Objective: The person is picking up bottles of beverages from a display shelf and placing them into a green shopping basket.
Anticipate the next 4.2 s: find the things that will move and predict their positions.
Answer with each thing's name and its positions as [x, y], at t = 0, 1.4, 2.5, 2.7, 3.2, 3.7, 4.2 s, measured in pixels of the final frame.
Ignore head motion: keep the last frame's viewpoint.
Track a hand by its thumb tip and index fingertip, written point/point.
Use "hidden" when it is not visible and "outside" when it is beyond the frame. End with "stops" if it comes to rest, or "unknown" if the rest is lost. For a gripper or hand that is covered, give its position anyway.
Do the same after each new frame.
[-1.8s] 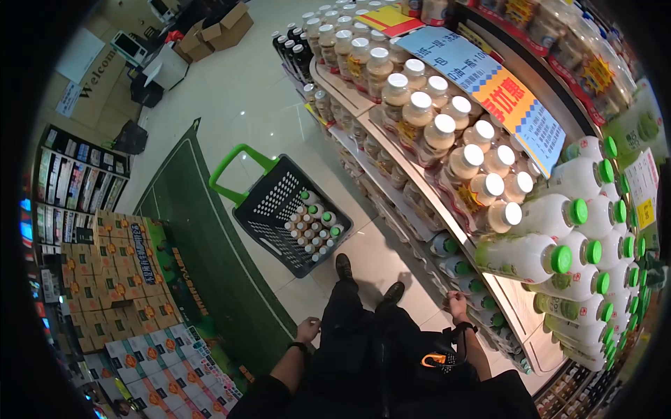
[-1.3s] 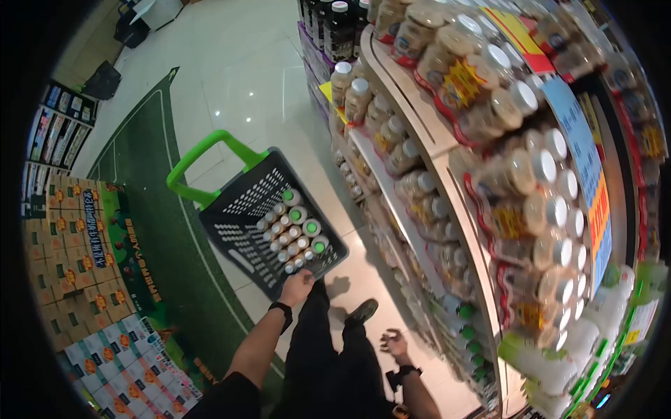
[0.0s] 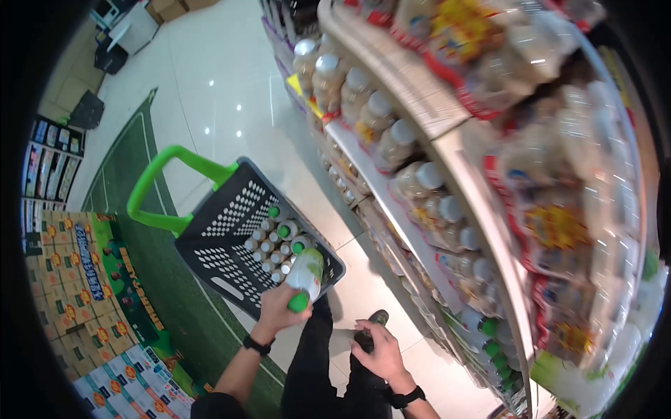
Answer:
white coconut water bottle with green cap: [305, 278] [597, 392] [598, 382] [595, 390] stops
left hand: [308, 301]/[299, 292] [590, 394]/[613, 368] [585, 390]/[607, 368] [574, 390]/[583, 370] [532, 410]/[530, 393] [311, 413]/[303, 409] [295, 356]/[291, 352]

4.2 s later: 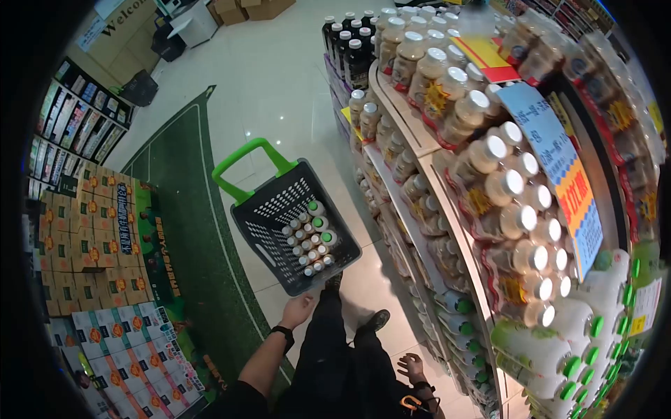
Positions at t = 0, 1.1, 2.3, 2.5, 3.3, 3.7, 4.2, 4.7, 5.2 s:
white coconut water bottle with green cap: [328, 238] [333, 227] outside [549, 416] [572, 388] [568, 386] [558, 383] [551, 377] [555, 385]
left hand: [317, 298]/[313, 297] [333, 237]/[328, 229] outside [533, 408]/[542, 396] [529, 384]/[535, 371] [527, 388]/[536, 372] [515, 390]/[524, 374] [374, 345]/[367, 337] [342, 353]/[339, 346]
right hand: [401, 354]/[403, 351] [375, 276]/[378, 272] outside/[548, 412] [531, 410]/[559, 404] [552, 382]/[574, 377] [549, 376]/[567, 376] [532, 374]/[557, 374] [516, 374]/[536, 366] [522, 377]/[547, 373]

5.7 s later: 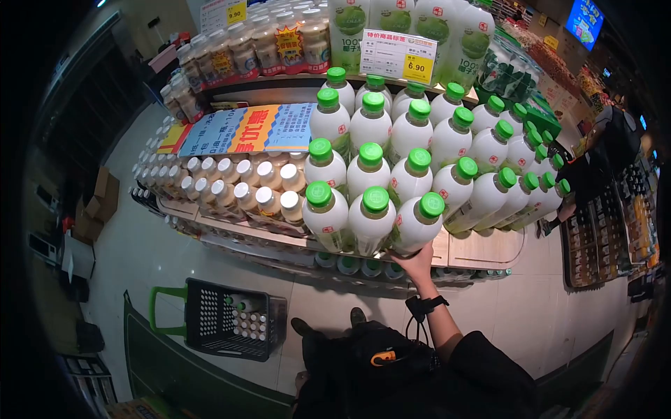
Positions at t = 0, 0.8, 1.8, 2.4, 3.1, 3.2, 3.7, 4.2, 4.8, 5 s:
white coconut water bottle with green cap: [246, 306] [246, 306] [247, 307] [230, 311] [283, 316] [313, 312] [456, 275] [476, 223] [465, 211] [465, 212]
left hand: [306, 367]/[307, 368] [282, 364]/[281, 366] [252, 309]/[246, 307] [233, 316]/[229, 317] [276, 324]/[268, 312] [306, 317]/[297, 304] [377, 296]/[383, 275] [309, 307]/[308, 302] [305, 311]/[305, 310] [308, 310]/[308, 310]
right hand: [387, 250]/[419, 221] [385, 311]/[388, 305] [293, 340]/[295, 334] [281, 325]/[282, 317] [306, 331]/[278, 296] [328, 329]/[304, 292] [441, 300]/[462, 248] [456, 238]/[491, 208] [445, 226]/[480, 198] [444, 226]/[479, 199]

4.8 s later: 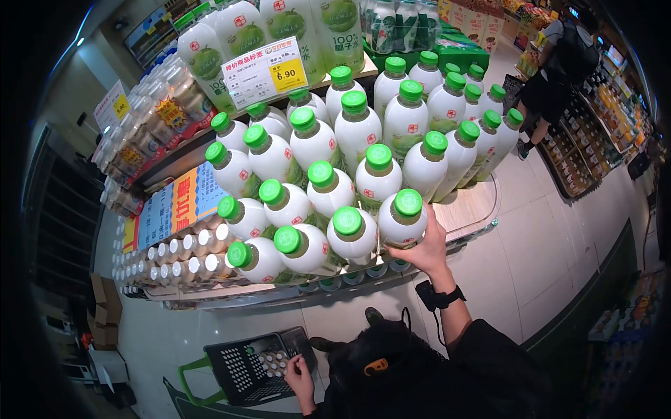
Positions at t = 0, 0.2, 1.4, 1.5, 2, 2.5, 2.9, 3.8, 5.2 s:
white coconut water bottle with green cap: [402, 220] [402, 221] [398, 230] [397, 231] [399, 232] [403, 247] stops
white coconut water bottle with green cap: [247, 351] [247, 351] [247, 351] [247, 351] [247, 351] [247, 351] [247, 351] [262, 358] [259, 372]
left hand: [301, 356]/[301, 355] [304, 355]/[304, 354] [308, 362]/[305, 360] [308, 364]/[305, 362] [309, 368]/[306, 365] [321, 396]/[324, 397] [304, 400]/[308, 400] [263, 353]/[257, 355] [262, 383]/[237, 362]
right hand: [387, 243]/[415, 198] [386, 244]/[416, 198] [374, 266]/[413, 219] [367, 268]/[418, 227] [368, 269]/[420, 231] [401, 298]/[411, 284] [391, 347]/[395, 338] [313, 362]/[313, 355] [291, 383]/[259, 348]

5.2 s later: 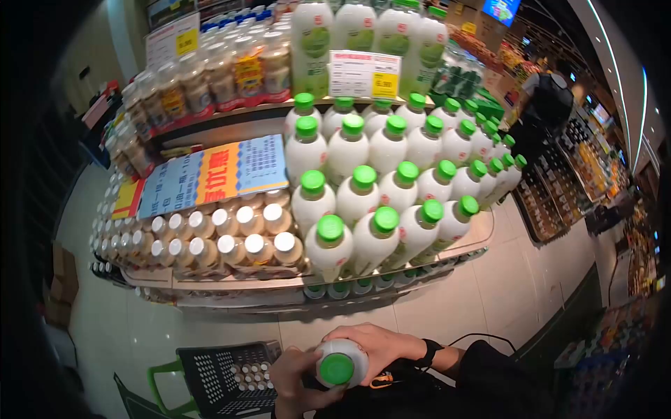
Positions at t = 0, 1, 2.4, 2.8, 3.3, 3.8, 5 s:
white coconut water bottle with green cap: [341, 363] [527, 215] [505, 202] [469, 261] [379, 363] stops
left hand: [345, 377]/[318, 353] [338, 348]/[335, 342] [336, 331]/[335, 329] [335, 337]/[336, 335] [329, 393]/[330, 394] outside outside
right hand: [356, 377]/[327, 338] [488, 228]/[506, 203] [491, 221]/[484, 198] unknown

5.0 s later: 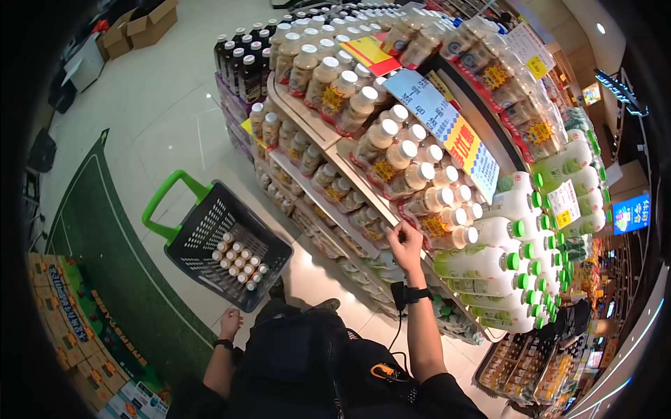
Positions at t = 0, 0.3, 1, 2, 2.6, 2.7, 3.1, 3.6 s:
right hand: [385, 228]/[394, 236] [390, 223]/[397, 230] [393, 228]/[398, 232] [394, 224]/[398, 230] stops

